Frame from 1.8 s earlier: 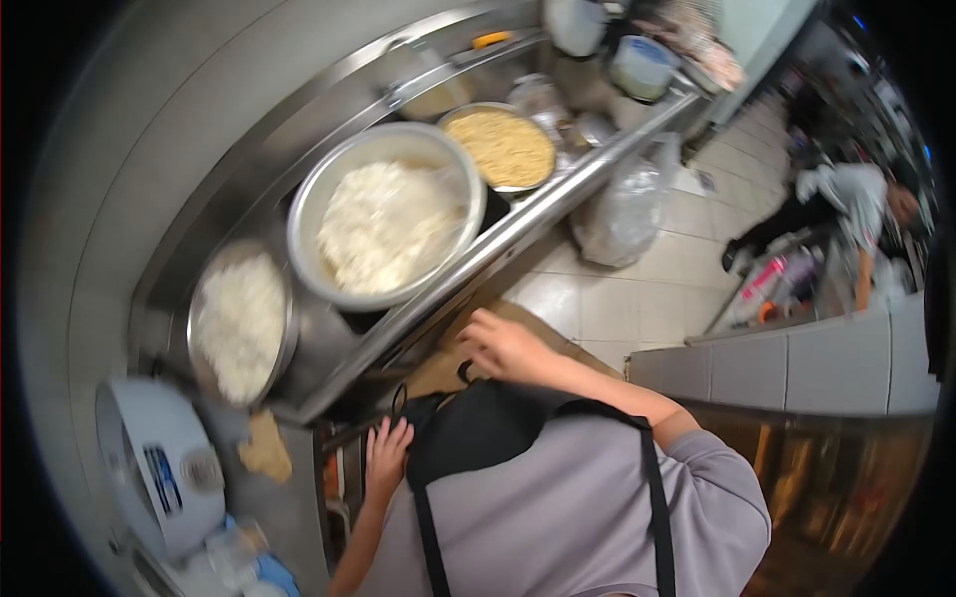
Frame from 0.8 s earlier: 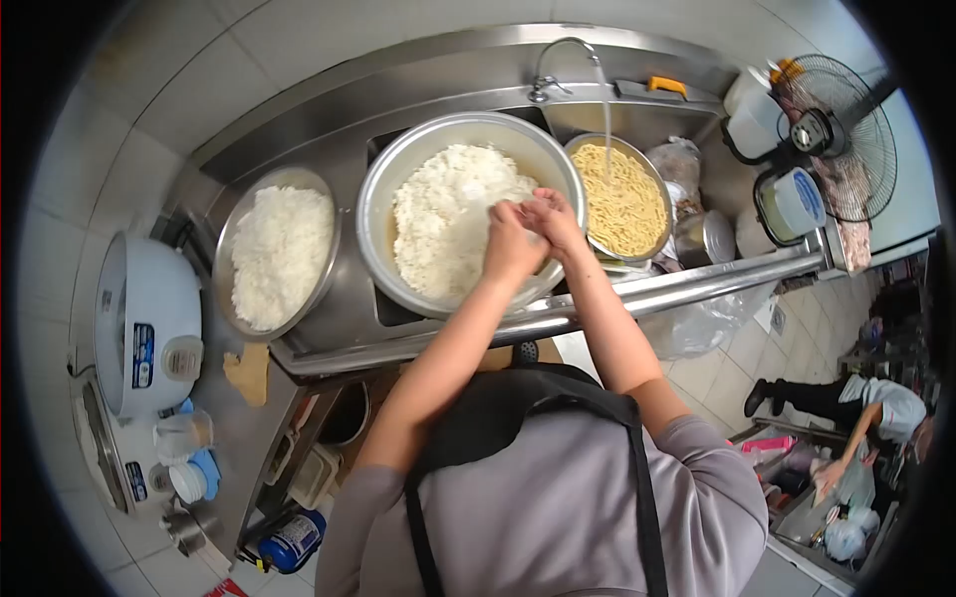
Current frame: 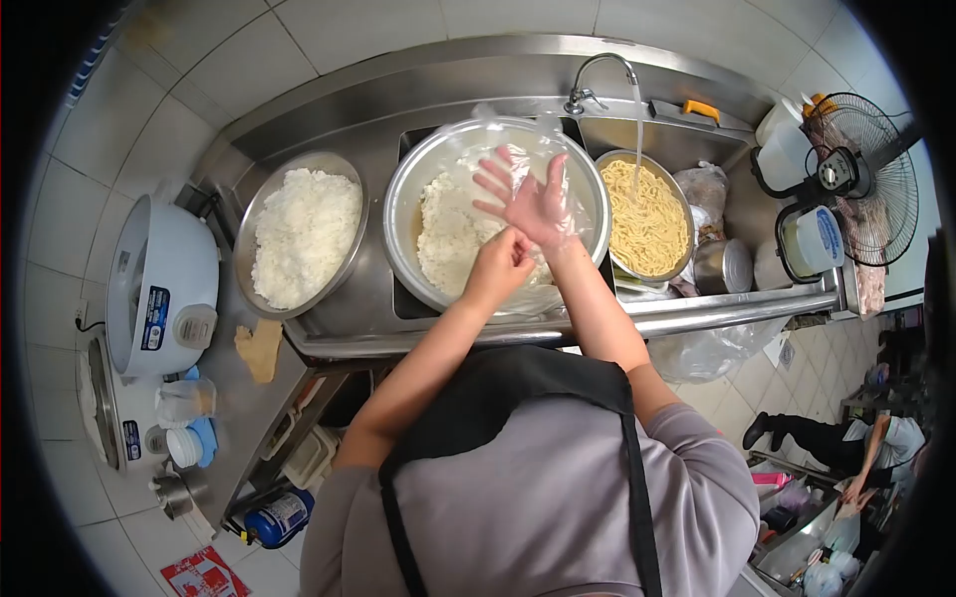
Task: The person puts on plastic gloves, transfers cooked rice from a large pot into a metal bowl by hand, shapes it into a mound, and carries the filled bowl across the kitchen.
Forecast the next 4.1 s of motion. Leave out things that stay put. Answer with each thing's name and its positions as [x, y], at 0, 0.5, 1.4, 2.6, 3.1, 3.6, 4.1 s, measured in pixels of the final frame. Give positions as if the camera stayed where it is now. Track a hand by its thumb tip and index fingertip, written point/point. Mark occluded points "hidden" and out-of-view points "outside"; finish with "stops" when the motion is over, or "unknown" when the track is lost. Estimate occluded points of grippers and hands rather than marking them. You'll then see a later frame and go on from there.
left hand: [527, 257]/[524, 246] [519, 287]/[516, 271] [449, 198]/[450, 179] [418, 165]/[443, 165] [444, 195]/[438, 199] [456, 189]/[455, 202] [479, 195]/[452, 192]
right hand: [567, 154]/[498, 150] [615, 128]/[576, 113] [454, 242]/[456, 249] [447, 273]/[464, 290] [540, 193]/[558, 198] [488, 200]/[517, 192] [481, 206]/[502, 182]

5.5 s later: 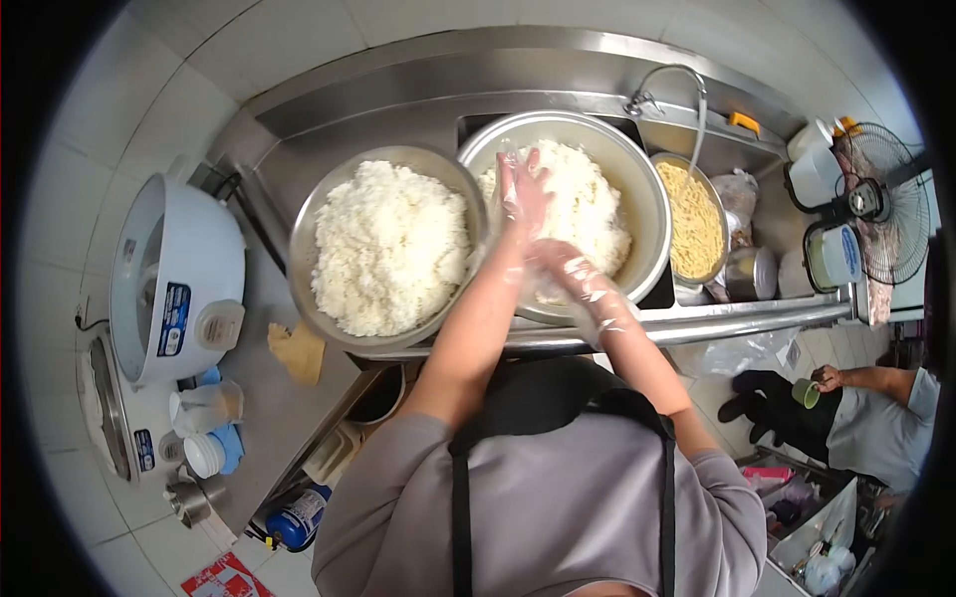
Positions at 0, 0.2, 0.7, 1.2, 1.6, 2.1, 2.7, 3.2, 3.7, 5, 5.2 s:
handful of cooked rice: hidden hidden [565, 226] [590, 188] [569, 155] [366, 235] hidden hidden hidden hidden hidden
handful of cooked rice: hidden hidden hidden hidden hidden hidden hidden hidden [581, 215] [595, 185] [599, 175]
left hand: [494, 155]/[516, 146] [523, 170]/[510, 151] [564, 201]/[520, 188] [592, 184]/[577, 163] [571, 164]/[544, 123] [355, 231]/[336, 212] [340, 238]/[312, 224] [240, 242]/[270, 191] [520, 236]/[510, 239] [586, 178]/[574, 158] [590, 171]/[575, 135]
right hand: [532, 254]/[525, 258] [551, 262]/[554, 255] [562, 192]/[575, 191] [594, 196]/[595, 187] [578, 168]/[580, 148] [379, 258]/[369, 223] [355, 243]/[336, 183] [326, 311]/[332, 293] [574, 176]/[589, 152] [605, 188]/[609, 173] [610, 193]/[613, 172]

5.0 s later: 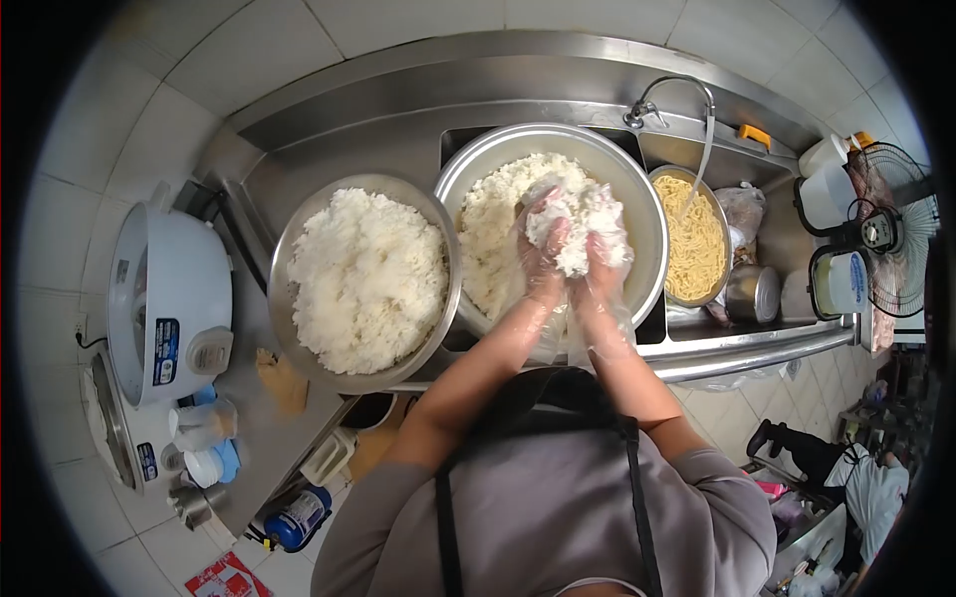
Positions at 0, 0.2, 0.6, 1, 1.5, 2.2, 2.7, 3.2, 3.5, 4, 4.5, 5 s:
handful of cooked rice: [578, 227] [579, 226] [343, 282] [347, 271] hidden hidden hidden hidden hidden hidden hidden hidden
handful of cooked rice: hidden hidden hidden hidden hidden hidden hidden [540, 266] [553, 240] [519, 213] [307, 284] hidden
left hand: [566, 223]/[556, 196] [564, 230]/[551, 181] [324, 297]/[309, 262] [339, 279]/[315, 258] [314, 279]/[280, 267] [220, 293]/[242, 235] [537, 259]/[499, 250] [536, 241]/[517, 252] [539, 229]/[535, 233] [499, 239]/[459, 201] [291, 286]/[276, 271] [318, 290]/[285, 261]
right hand: [589, 232]/[598, 209] [591, 244]/[599, 214] [353, 306]/[351, 234] [372, 275]/[348, 260] [346, 258]/[316, 230] [315, 362]/[319, 344] [582, 239]/[590, 232] [545, 248]/[543, 250] [571, 228]/[562, 228] [547, 219]/[546, 193] [326, 301]/[302, 272] [353, 230]/[328, 213]

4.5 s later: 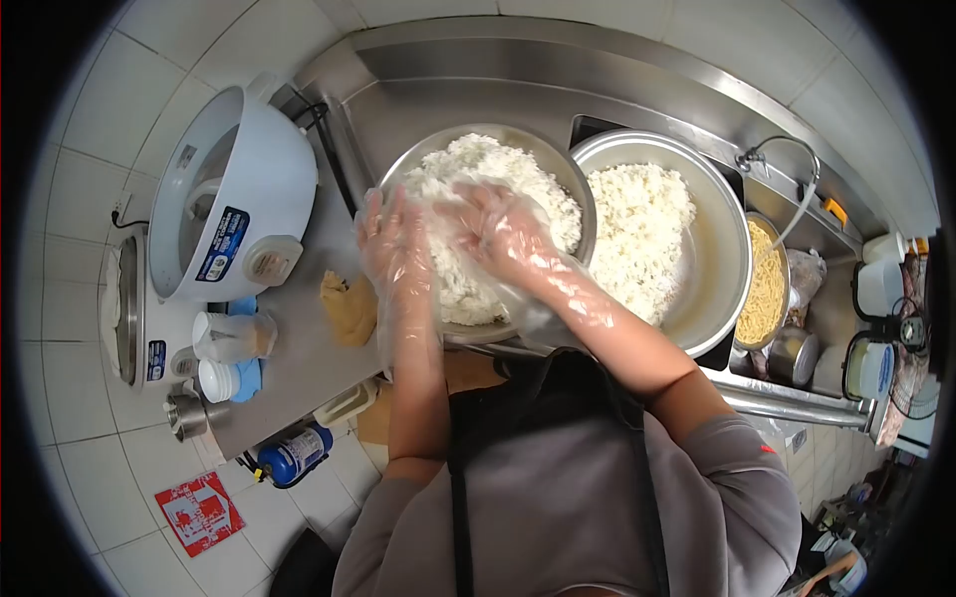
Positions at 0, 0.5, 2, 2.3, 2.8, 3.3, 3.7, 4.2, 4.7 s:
handful of cooked rice: hidden hidden [614, 253] [622, 262] [692, 237] [487, 198] [476, 216] hidden hidden
left hand: [419, 210]/[401, 190] [450, 223]/[420, 183] [593, 219]/[598, 234] [608, 229]/[609, 240] [687, 222]/[674, 203] [458, 197]/[413, 165] [469, 202]/[444, 183] [452, 200]/[441, 165] [367, 171]/[354, 161]
right hand: [459, 237]/[442, 198] [501, 176]/[477, 150] [627, 229]/[619, 229] [628, 238]/[619, 242] [703, 241]/[693, 225] [524, 191]/[535, 164] [515, 246]/[484, 201] [518, 213]/[491, 183] [498, 207]/[489, 170]

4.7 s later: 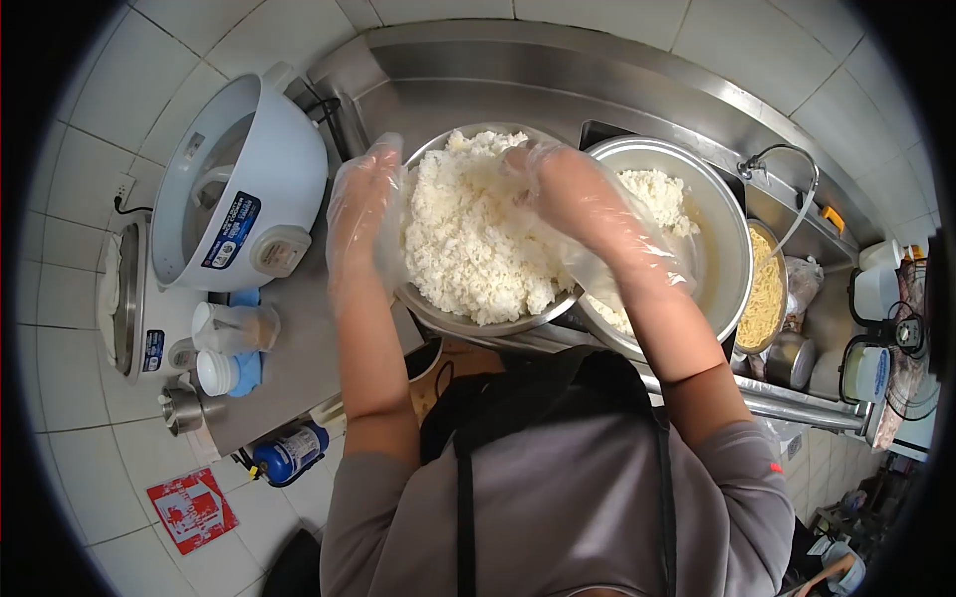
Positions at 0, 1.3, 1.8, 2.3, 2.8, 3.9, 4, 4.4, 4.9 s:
handful of cooked rice: hidden hidden [631, 287] [665, 254] [647, 177] hidden hidden hidden hidden
left hand: [388, 161]/[373, 152] [466, 149]/[466, 149] [498, 151]/[480, 103] [607, 219]/[580, 127] [517, 219]/[501, 175] unknown
right hand: [521, 200]/[512, 164] [631, 200]/[626, 195] [628, 290]/[611, 266] [688, 236]/[664, 226] [682, 160]/[648, 144] [502, 205]/[499, 201] [497, 190]/[498, 192] [533, 231]/[534, 227] [673, 279]/[670, 276]

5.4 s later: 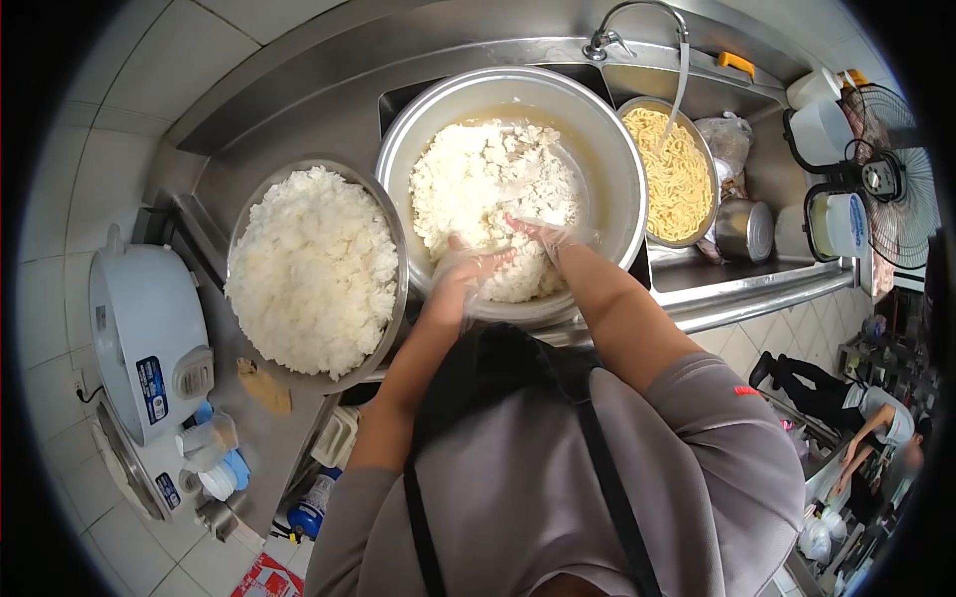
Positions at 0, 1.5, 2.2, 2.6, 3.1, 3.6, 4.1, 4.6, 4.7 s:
handful of cooked rice: [490, 234] [221, 308] hidden hidden hidden hidden hidden hidden hidden
left hand: [507, 269]/[471, 236] [223, 340]/[202, 295] [249, 281]/[244, 275] [248, 298]/[227, 279] [297, 324]/[227, 293] [312, 367]/[225, 335] [283, 359]/[264, 335] [246, 328]/[221, 306] [246, 332]/[228, 306]
right hand: [507, 234]/[498, 220] [266, 317]/[222, 284] [261, 257]/[237, 232] [310, 333]/[251, 282] [295, 312]/[285, 300] [282, 296]/[272, 282] [277, 293]/[273, 287] [258, 282]/[249, 268] [271, 281]/[265, 271]

